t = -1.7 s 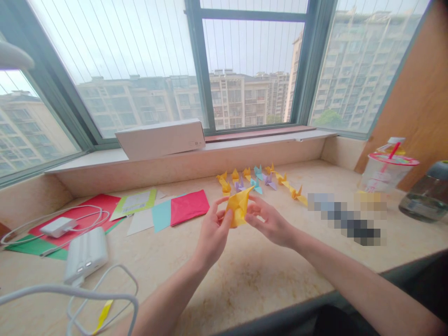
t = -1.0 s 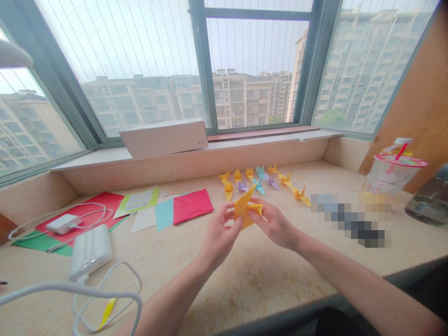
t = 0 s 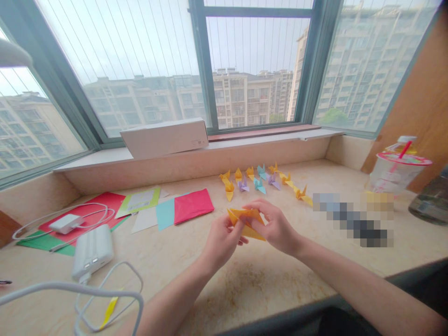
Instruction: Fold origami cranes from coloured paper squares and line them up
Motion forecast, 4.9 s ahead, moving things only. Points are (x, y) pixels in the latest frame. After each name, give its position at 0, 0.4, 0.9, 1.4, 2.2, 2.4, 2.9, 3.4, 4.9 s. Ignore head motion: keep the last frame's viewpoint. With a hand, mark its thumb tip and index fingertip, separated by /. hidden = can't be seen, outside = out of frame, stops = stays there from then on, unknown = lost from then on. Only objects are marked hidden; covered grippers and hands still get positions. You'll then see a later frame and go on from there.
yellow origami paper: (247, 222) (244, 218) (247, 220) (249, 221) (233, 213) (234, 212) (237, 207) (245, 208) (247, 200)
left hand: (248, 215)/(249, 223) (245, 217)/(250, 217) (244, 224)/(253, 223) (241, 228)/(249, 225) (237, 209)/(242, 212) (238, 209)/(245, 210) (235, 204)/(229, 202) (232, 203)/(235, 211) (236, 207)/(235, 206)
right hand: (249, 218)/(243, 210) (247, 215)/(244, 212) (249, 217)/(246, 212) (249, 218)/(250, 219) (246, 226)/(237, 215) (248, 220)/(238, 211) (254, 213)/(244, 211) (257, 200)/(250, 196) (261, 200)/(258, 198)

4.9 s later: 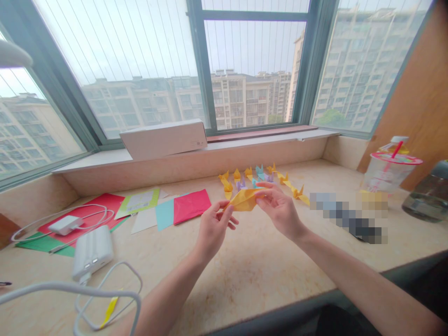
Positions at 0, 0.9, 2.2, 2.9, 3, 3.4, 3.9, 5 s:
yellow origami paper: (245, 200) (243, 213) (246, 225) (243, 228) (243, 227) (241, 227) (244, 220) (234, 207)
left hand: (234, 206)/(234, 206) (240, 209)/(248, 217) (239, 210)/(244, 215) (239, 209)/(238, 225) (239, 210)/(238, 227) (238, 213)/(233, 227) (241, 213)/(239, 222) (245, 219)/(246, 214)
right hand: (258, 199)/(255, 197) (247, 211)/(243, 199) (246, 217)/(236, 209) (242, 220)/(236, 221) (242, 219)/(239, 225) (239, 224)/(240, 231) (246, 213)/(239, 224) (246, 214)/(237, 209)

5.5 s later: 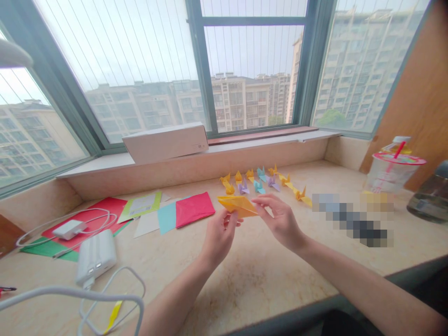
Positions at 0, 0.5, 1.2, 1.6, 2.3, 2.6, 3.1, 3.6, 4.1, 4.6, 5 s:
yellow origami paper: (239, 206) (242, 210) (243, 218) (243, 215) (246, 203) (246, 203) (242, 207) (239, 205) (242, 206) (246, 209) (246, 209)
left hand: (238, 213)/(242, 213) (240, 211)/(237, 209) (242, 216)/(239, 210) (243, 221)/(251, 213) (237, 214)/(238, 205) (236, 214)/(236, 209) (239, 213)/(234, 207) (241, 214)/(232, 201) (244, 218)/(243, 215) (248, 222)/(247, 221) (247, 220)/(243, 220)
right hand: (256, 208)/(251, 204) (250, 213)/(250, 204) (250, 213)/(251, 213) (249, 215)/(252, 216) (254, 208)/(256, 209) (254, 208)/(256, 209) (250, 214)/(253, 212) (247, 220)/(243, 216) (249, 216)/(247, 216) (249, 217)/(251, 216) (249, 216)/(254, 215)

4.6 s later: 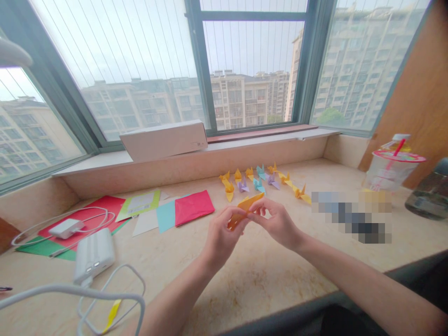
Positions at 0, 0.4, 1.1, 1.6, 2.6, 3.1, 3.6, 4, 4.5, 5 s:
yellow origami paper: (246, 206) (246, 207) (244, 207) (245, 206) (241, 204) (244, 211) (242, 212) (240, 215) stops
left hand: (248, 220)/(247, 218) (247, 218)/(243, 218) (245, 216)/(240, 217) (246, 216)/(240, 217) (244, 211)/(244, 211) (242, 213)/(241, 215) (248, 214)/(247, 215) (250, 216)/(251, 219) (244, 210)/(248, 217) (242, 210)/(245, 219)
right hand: (249, 215)/(251, 214) (248, 214)/(253, 212) (249, 212)/(255, 213) (251, 210)/(266, 211) (250, 211)/(250, 208) (249, 209)/(250, 209) (251, 209)/(252, 207) (251, 212)/(248, 212) (250, 217)/(241, 214) (249, 216)/(243, 214)

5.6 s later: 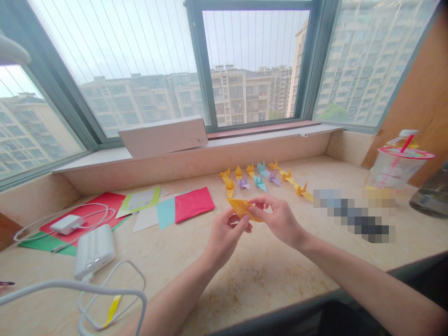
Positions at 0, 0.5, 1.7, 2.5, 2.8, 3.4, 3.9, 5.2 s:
yellow origami paper: (244, 209) (244, 208) (247, 206) (249, 210) (247, 206) (244, 212) (245, 215) (235, 214)
left hand: (252, 217)/(252, 212) (249, 214)/(249, 215) (247, 215)/(250, 210) (247, 212)/(233, 200) (244, 209)/(229, 201) (248, 210)/(247, 205) (250, 214)/(246, 207) (241, 208)/(244, 209)
right hand: (251, 208)/(248, 206) (251, 215)/(247, 216) (252, 209)/(247, 208) (253, 207)/(249, 208) (252, 209)/(243, 205) (249, 213)/(242, 211) (250, 212)/(245, 211) (249, 225)/(238, 213)

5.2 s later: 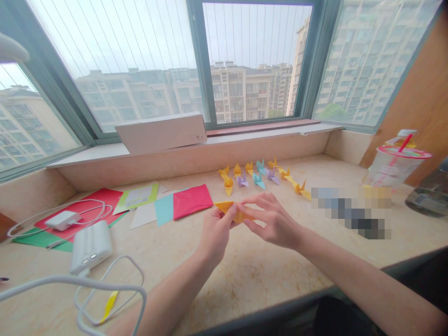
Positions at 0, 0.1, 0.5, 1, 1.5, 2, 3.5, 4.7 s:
yellow origami paper: (234, 212) (234, 212) (235, 210) (233, 211) (239, 205) (242, 203) (239, 211) (234, 212)
left hand: (240, 205)/(242, 206) (239, 204)/(241, 205) (238, 205)/(236, 202) (238, 205)/(238, 202) (248, 210)/(248, 204) (245, 209)/(243, 206) (244, 213)/(246, 213) (248, 218)/(246, 214)
right hand: (248, 223)/(237, 210) (244, 226)/(236, 210) (247, 220)/(241, 217) (248, 220)/(242, 214) (253, 205)/(250, 205) (254, 208)/(248, 202) (254, 212)/(252, 209) (251, 212)/(248, 212)

